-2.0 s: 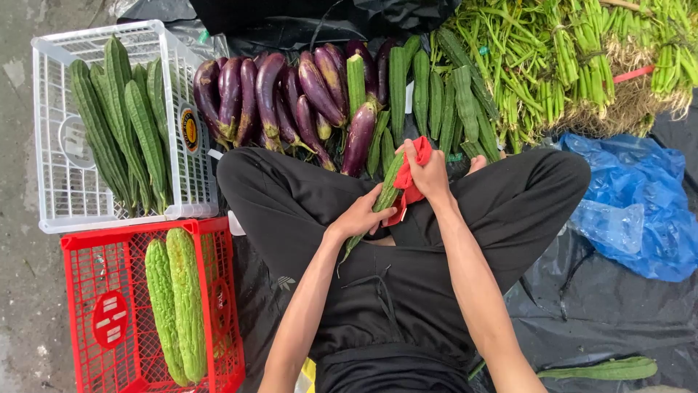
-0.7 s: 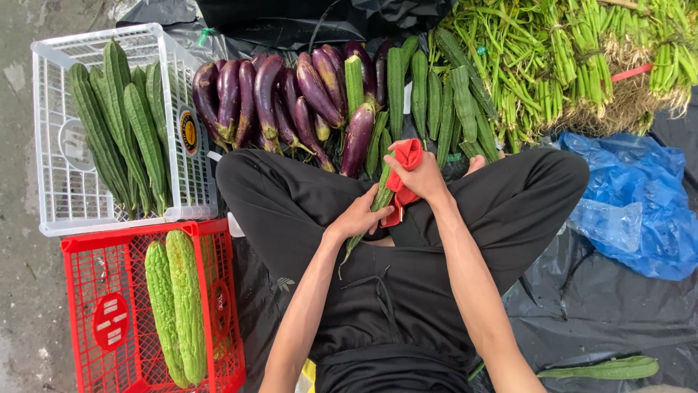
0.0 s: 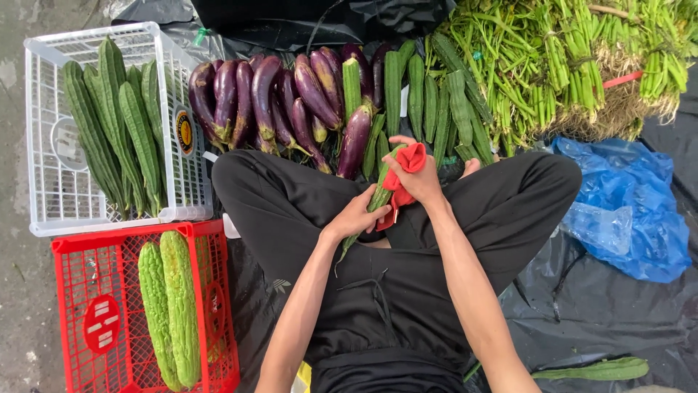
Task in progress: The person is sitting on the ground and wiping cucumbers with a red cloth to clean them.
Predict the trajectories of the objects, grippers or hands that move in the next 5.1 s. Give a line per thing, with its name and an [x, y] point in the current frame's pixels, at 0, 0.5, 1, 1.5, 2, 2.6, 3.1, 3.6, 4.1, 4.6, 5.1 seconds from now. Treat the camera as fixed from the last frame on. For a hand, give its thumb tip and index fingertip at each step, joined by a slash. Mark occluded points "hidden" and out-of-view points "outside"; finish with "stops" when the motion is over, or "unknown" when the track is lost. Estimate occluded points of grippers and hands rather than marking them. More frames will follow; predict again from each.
green ridged gourd (cucumber): [382, 193] [375, 192] [384, 199] [386, 198] [374, 185] [377, 187] [383, 177] [379, 170] [376, 164] [372, 159] [371, 159]
red cloth: [407, 170] [415, 154] [415, 159] [420, 158] [398, 164] [406, 166] [420, 160] [398, 163] [392, 173] [384, 184] [384, 186]
left hand: [387, 208]/[375, 187] [384, 203]/[367, 186] [393, 215]/[381, 194] [392, 212]/[379, 191] [384, 196]/[369, 164] [381, 206]/[378, 161] [381, 197]/[382, 164] [377, 186]/[377, 161] [380, 187]/[371, 154] [337, 165]/[370, 156] [332, 166]/[368, 154]
right hand: [387, 162]/[391, 143] [440, 135]/[424, 120] [387, 162]/[396, 158] [400, 146]/[392, 155] [402, 160]/[400, 126] [385, 164]/[394, 140] [423, 159]/[432, 111] [396, 151]/[402, 120] [368, 169]/[390, 122] [375, 177]/[375, 172] [380, 181]/[374, 174]

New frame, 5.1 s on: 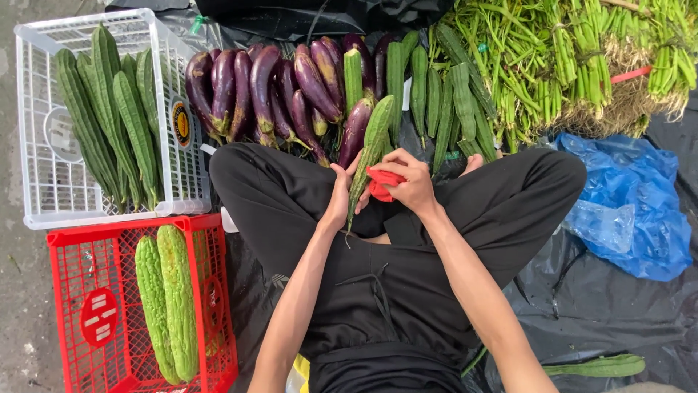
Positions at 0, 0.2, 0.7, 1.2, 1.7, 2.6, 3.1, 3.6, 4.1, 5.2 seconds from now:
green ridged gourd (cucumber): [370, 154] [372, 157] [377, 163] [372, 159] [372, 155] [385, 156] [379, 158] [364, 154] [373, 154] [377, 140]
red cloth: [383, 182] [393, 169] [399, 163] [396, 163] [383, 177] [406, 152] [396, 149] [368, 166] [374, 153] [407, 156]
left hand: [330, 161]/[367, 149] [331, 162]/[370, 153] [332, 163]/[377, 157] [322, 159]/[375, 156] [356, 159]/[379, 158] [373, 173]/[385, 167] [369, 174]/[379, 169] [355, 172]/[367, 187] [361, 163]/[374, 183] [379, 188]/[372, 173]
right hand: [379, 177]/[373, 169] [392, 162]/[385, 153] [402, 154]/[388, 155] [394, 159]/[382, 159] [381, 171]/[371, 167] [402, 141]/[412, 133] [385, 153]/[388, 134] [356, 189]/[345, 172] [370, 167]/[368, 139] [452, 124]/[398, 139]

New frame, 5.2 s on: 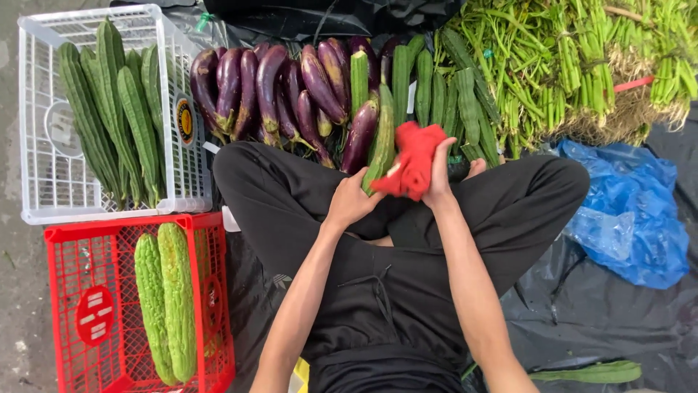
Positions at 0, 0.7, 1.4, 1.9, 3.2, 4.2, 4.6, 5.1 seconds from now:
green ridged gourd (cucumber): [384, 142] [394, 144] [389, 155] [402, 160] [381, 159] [381, 156] [385, 154] [384, 160]
red cloth: [413, 159] [410, 155] [403, 167] [409, 170] [393, 169] [403, 150] [410, 156] [406, 161]
left hand: [385, 190]/[377, 175] [392, 200]/[368, 202] [393, 203]/[370, 203] [390, 208]/[375, 196] [378, 206]/[367, 203] stops
right hand: [461, 129]/[405, 142] [384, 182]/[401, 128] [373, 170]/[381, 144] [377, 181]/[384, 167] [358, 193]/[374, 158] [409, 155]/[416, 148] [463, 149]/[390, 131] [377, 164]/[380, 149]

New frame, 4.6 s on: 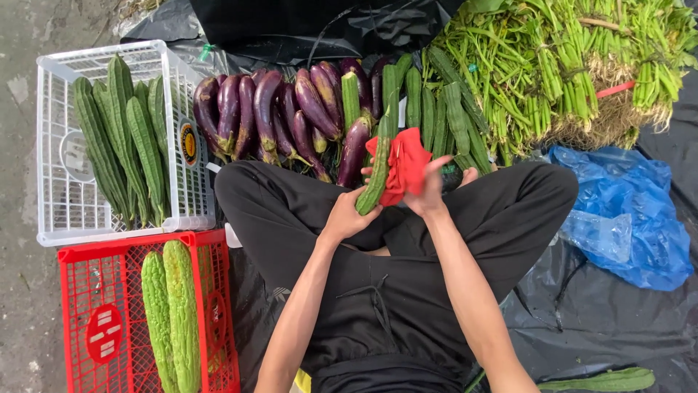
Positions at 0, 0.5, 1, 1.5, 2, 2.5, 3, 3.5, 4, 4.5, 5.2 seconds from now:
green ridged gourd (cucumber): [381, 164] [381, 169] [389, 171] [406, 185] [409, 191] [373, 188] [407, 197] [389, 189] [406, 197] [378, 183] [383, 189]
red cloth: [404, 164] [401, 169] [400, 175] [428, 172] [450, 160] [382, 202] [438, 159] [402, 190] [429, 174] [394, 196] [407, 176]
left hand: [381, 208]/[369, 206] [379, 212]/[370, 208] [383, 216]/[372, 211] [392, 232]/[385, 230] [391, 245]/[382, 248] [359, 192]/[376, 203] [389, 234]/[395, 213] [393, 231]/[384, 195] [394, 241]/[392, 207] [385, 218]/[380, 192] [389, 225]/[382, 191]
right hand: [452, 154]/[383, 142] [373, 173]/[376, 160] [370, 188]/[384, 185] [412, 161]/[410, 161] [463, 133]/[453, 138] [352, 204]/[359, 192] [424, 138]/[437, 158] [373, 181]/[384, 189] [415, 157]/[426, 162] [370, 188]/[380, 196] [382, 170]/[393, 170]

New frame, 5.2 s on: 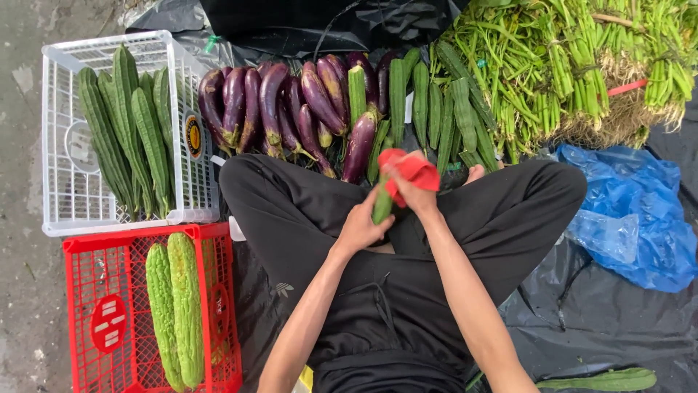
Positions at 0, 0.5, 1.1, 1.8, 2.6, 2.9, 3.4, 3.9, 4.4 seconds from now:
green ridged gourd (cucumber): [387, 186] [399, 195] [385, 184] [399, 194] [362, 185] [365, 193] [365, 196] [365, 195] [378, 202]
red cloth: [411, 172] [430, 167] [403, 192] [430, 165] [414, 173] [379, 194] [388, 194] [382, 197] [436, 163]
left hand: [392, 223]/[386, 187] [395, 244]/[397, 185] [391, 225]/[382, 179] [385, 239]/[396, 214] [355, 178]/[365, 176] [358, 181]/[368, 197] [361, 183]/[363, 202] [360, 180]/[363, 203] [373, 190]/[372, 212]
right hand: [386, 167]/[398, 166] [406, 153]/[416, 150] [373, 189]/[383, 186] [412, 143]/[423, 158] [394, 163]/[400, 162] [367, 181]/[371, 180] [368, 178]/[378, 197] [368, 178]/[379, 188] [427, 140]/[432, 153]

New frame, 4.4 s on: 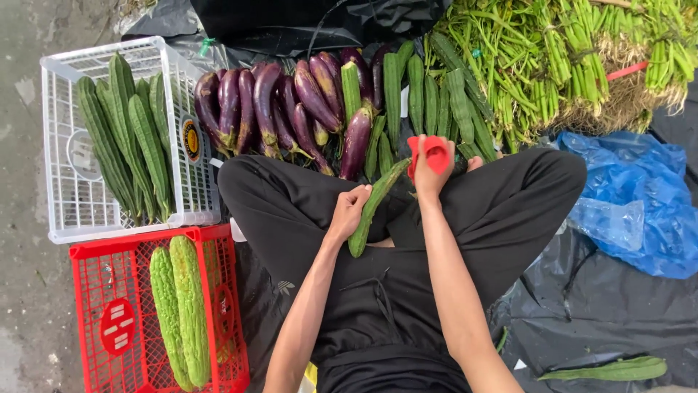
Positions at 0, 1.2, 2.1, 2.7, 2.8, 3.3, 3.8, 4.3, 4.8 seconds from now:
green ridged gourd (cucumber): [374, 198] [357, 188] [364, 186] [364, 192] [364, 192] [361, 192] [377, 200] [364, 192] [363, 196]
red cloth: [431, 156] [375, 188] [386, 172] [378, 165] [386, 161] [378, 200] [418, 156] [380, 202] [376, 200]
left hand: [369, 185]/[369, 207] [348, 174]/[362, 173] [355, 177]/[367, 164] [353, 178]/[368, 164] [355, 177]/[370, 166] [352, 178]/[369, 176] [370, 186]/[389, 183] [366, 173]/[378, 180] [360, 177]/[366, 193]
right hand: [421, 133]/[427, 146] [352, 186]/[358, 176] [381, 178]/[372, 163] [371, 158]/[374, 147] [376, 150]/[380, 143] [357, 192]/[360, 185] [403, 140]/[406, 133] [369, 205]/[363, 191] [372, 209]/[363, 187]

